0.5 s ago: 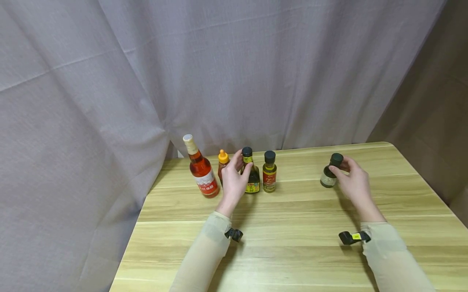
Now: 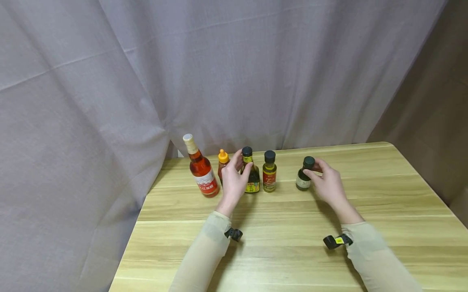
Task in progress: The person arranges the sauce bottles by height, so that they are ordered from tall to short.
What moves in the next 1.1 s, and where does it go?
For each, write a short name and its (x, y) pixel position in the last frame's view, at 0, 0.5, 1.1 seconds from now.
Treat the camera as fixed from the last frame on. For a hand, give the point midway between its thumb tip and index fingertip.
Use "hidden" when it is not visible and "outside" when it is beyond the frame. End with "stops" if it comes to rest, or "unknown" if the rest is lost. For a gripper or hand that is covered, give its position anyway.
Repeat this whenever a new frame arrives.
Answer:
small dark bottle with green cap: (305, 174) (288, 176) (287, 177)
right hand: (314, 165) (296, 167) (294, 168)

